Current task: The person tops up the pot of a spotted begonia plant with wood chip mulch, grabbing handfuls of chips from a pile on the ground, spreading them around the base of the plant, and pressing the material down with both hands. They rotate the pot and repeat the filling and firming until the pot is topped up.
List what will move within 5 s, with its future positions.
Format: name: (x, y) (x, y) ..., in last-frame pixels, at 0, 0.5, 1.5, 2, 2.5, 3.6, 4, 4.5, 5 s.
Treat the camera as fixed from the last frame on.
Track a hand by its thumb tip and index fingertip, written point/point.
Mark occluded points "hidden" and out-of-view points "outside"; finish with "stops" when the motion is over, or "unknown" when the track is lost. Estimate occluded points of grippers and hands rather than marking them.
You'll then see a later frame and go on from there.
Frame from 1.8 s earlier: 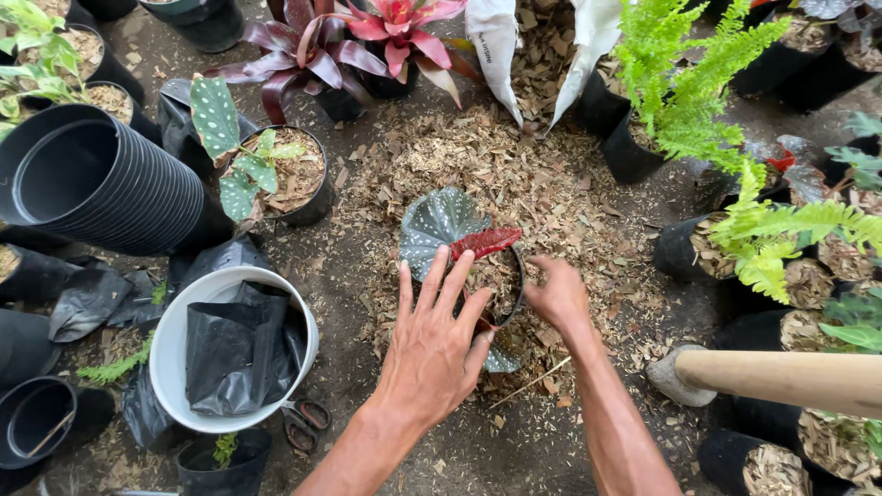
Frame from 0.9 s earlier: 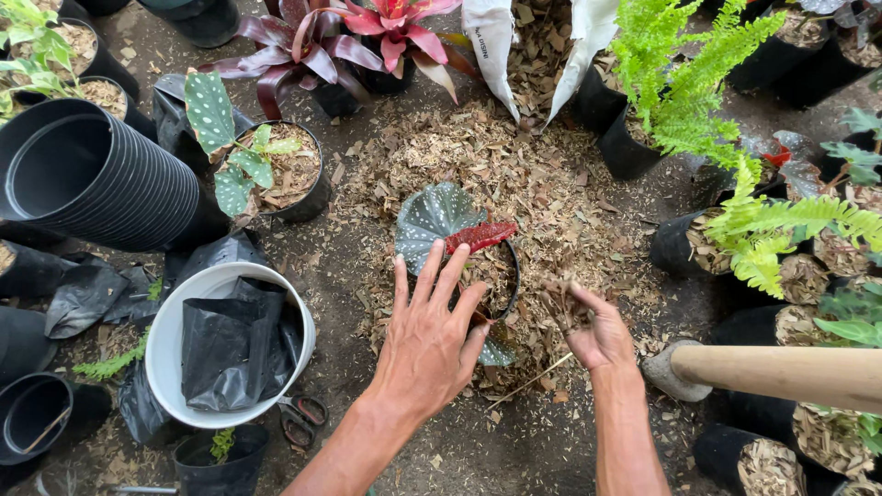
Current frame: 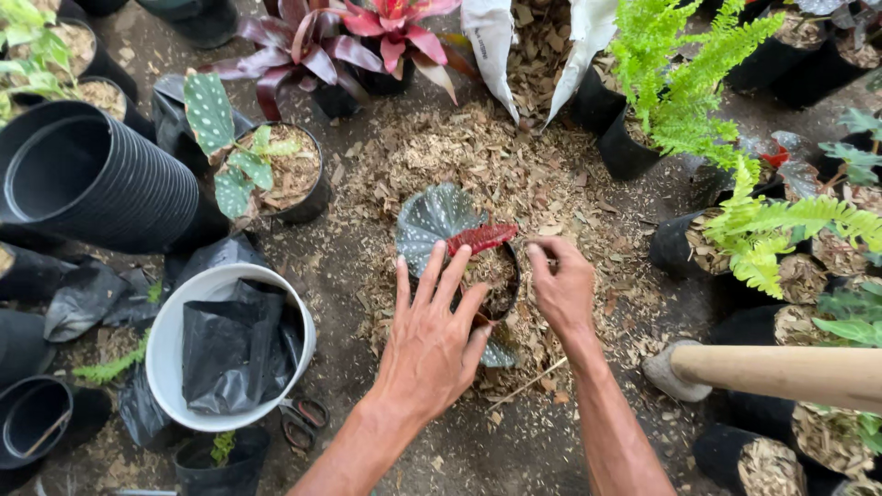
right hand: (536, 254)/(531, 253) (523, 291)/(526, 289) (521, 274)/(512, 257) (507, 280)/(517, 282) (492, 243)/(494, 234) (498, 288)/(515, 249) (507, 272)/(506, 249) (511, 307)/(519, 288) (552, 268)/(547, 256)

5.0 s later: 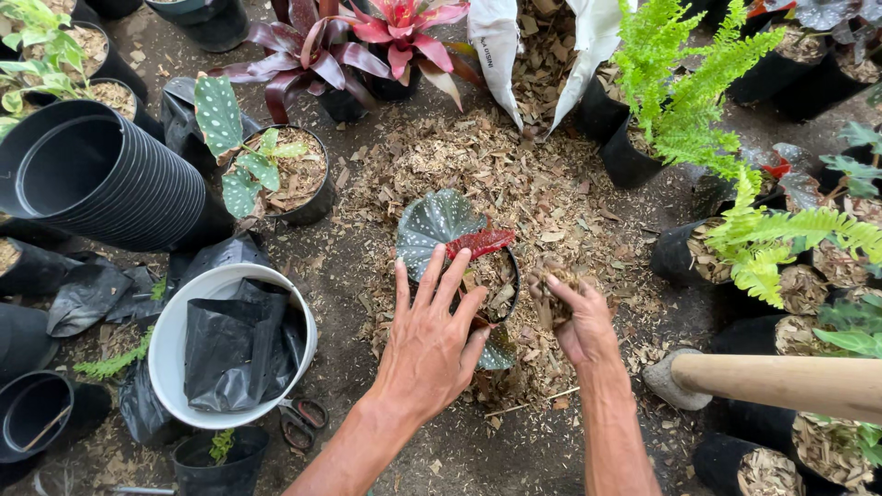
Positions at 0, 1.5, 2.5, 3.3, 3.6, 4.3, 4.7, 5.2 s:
spotted begonia in a black pot: (459, 273) (459, 273) (462, 275) (471, 277) (464, 287) (474, 277) stops
left hand: (483, 333)/(478, 292) (481, 333)/(476, 292) (473, 304)/(461, 238) (487, 355)/(483, 345) (494, 348)/(490, 310) (478, 322)/(477, 316) (466, 305)/(470, 300) (476, 321)/(478, 310)
right hand: (553, 275)/(549, 263) (502, 260)/(504, 253) (512, 292)/(509, 282) (535, 255)/(524, 254) (519, 267)/(514, 270) (512, 298)/(501, 290) (506, 306)/(517, 296) (507, 311)/(508, 302)

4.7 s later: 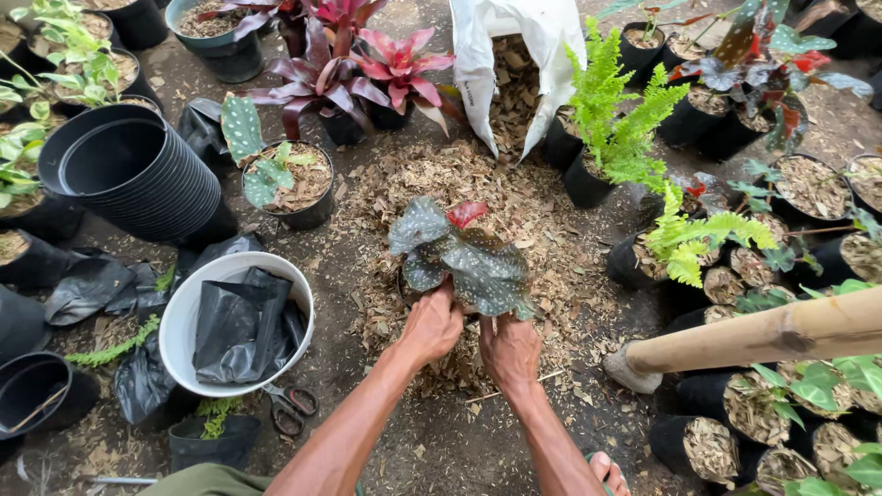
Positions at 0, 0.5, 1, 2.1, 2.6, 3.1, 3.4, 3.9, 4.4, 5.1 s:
left hand: (448, 305)/(451, 303) (458, 319)/(459, 311) (453, 318)/(455, 309) (456, 321)/(463, 319) (468, 326)/(470, 318) (484, 297)/(464, 303) (480, 270)/(460, 260) (472, 270)/(468, 277) (483, 275)/(456, 276) (479, 281)/(449, 272)
right hand: (484, 306)/(494, 299) (485, 312)/(486, 305) (471, 321)/(487, 309) (529, 308)/(548, 304) (489, 329)/(493, 306) (539, 298)/(529, 296) (513, 296)/(509, 290) (506, 299)/(490, 272) (494, 309)/(479, 288) (474, 284)/(482, 284)

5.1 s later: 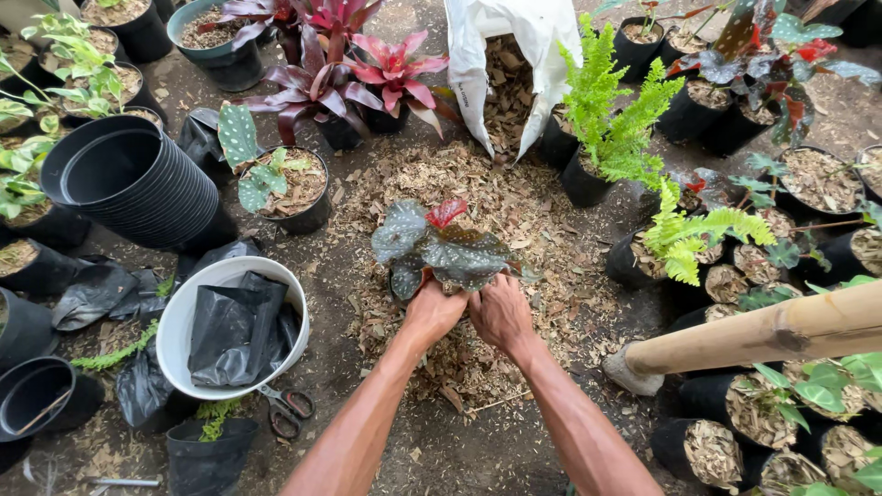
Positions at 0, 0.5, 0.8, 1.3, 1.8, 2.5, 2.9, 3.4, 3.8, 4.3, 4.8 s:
spotted begonia in a black pot: (445, 258) (441, 259) (441, 265) (439, 277) (438, 279) (438, 279) (441, 269) (441, 261) (441, 261) (440, 263) (438, 272)
left hand: (475, 282)/(447, 273) (468, 286)/(450, 275) (455, 309)/(450, 309) (481, 340)/(470, 334) (464, 326)/(452, 338) (467, 329)/(447, 338) (461, 306)/(445, 302) (462, 276)/(452, 273) (451, 293)/(459, 288) (465, 286)/(451, 280) (484, 325)/(473, 320)
right hand: (472, 286)/(480, 285) (446, 330)/(454, 318) (459, 323)/(450, 301) (465, 329)/(476, 309) (523, 309)/(514, 301) (471, 324)/(475, 317) (544, 299)/(523, 301) (504, 288)/(496, 279) (504, 280)/(495, 269) (478, 292)/(487, 292) (472, 300)/(472, 302)

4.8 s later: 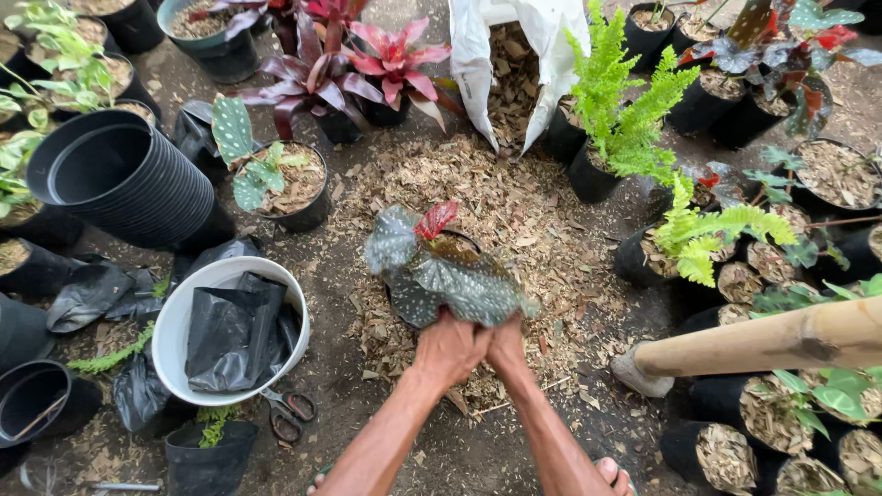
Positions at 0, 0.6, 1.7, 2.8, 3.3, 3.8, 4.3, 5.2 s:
spotted begonia in a black pot: (441, 270) (434, 272) (430, 260) (428, 258) (426, 264) (444, 252) (441, 259) (441, 259)
left hand: (488, 324)/(477, 318) (503, 322)/(487, 284) (473, 257)/(470, 251) (476, 263)/(474, 257) (489, 292)/(473, 295) (491, 360)/(464, 306) (485, 345)/(444, 300) (460, 294)/(455, 255)
right hand: (476, 298)/(475, 300) (487, 301)/(498, 276) (508, 271)/(504, 278) (474, 287)/(482, 289) (464, 300)/(495, 282) (495, 255)/(498, 250) (479, 304)/(495, 285) (519, 288)/(516, 277)

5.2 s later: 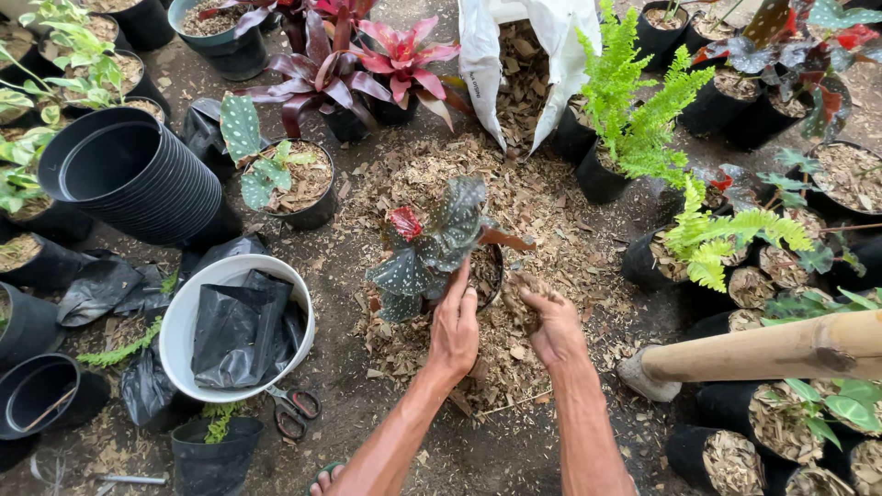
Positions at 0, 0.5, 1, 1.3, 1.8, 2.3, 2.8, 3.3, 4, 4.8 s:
spotted begonia in a black pot: (448, 259) (448, 259) (448, 259) (448, 259) (448, 259) (447, 261) (458, 251) (482, 213) (476, 226) (475, 281)
left hand: (465, 295)/(461, 255) (473, 300)/(470, 272) (476, 305)/(474, 280) (477, 301)/(471, 269) (478, 309)/(477, 284) (480, 316)/(477, 300) (472, 328)/(456, 302) (468, 271)/(449, 269) (459, 266)/(439, 262) (467, 338)/(445, 297)
right hand: (525, 289)/(522, 278) (503, 245)/(484, 236) (518, 252)/(513, 235) (523, 275)/(537, 268) (478, 288)/(495, 259) (464, 297)/(475, 260) (507, 283)/(502, 287) (518, 259)/(507, 265) (520, 272)/(510, 278) (493, 322)/(512, 317)

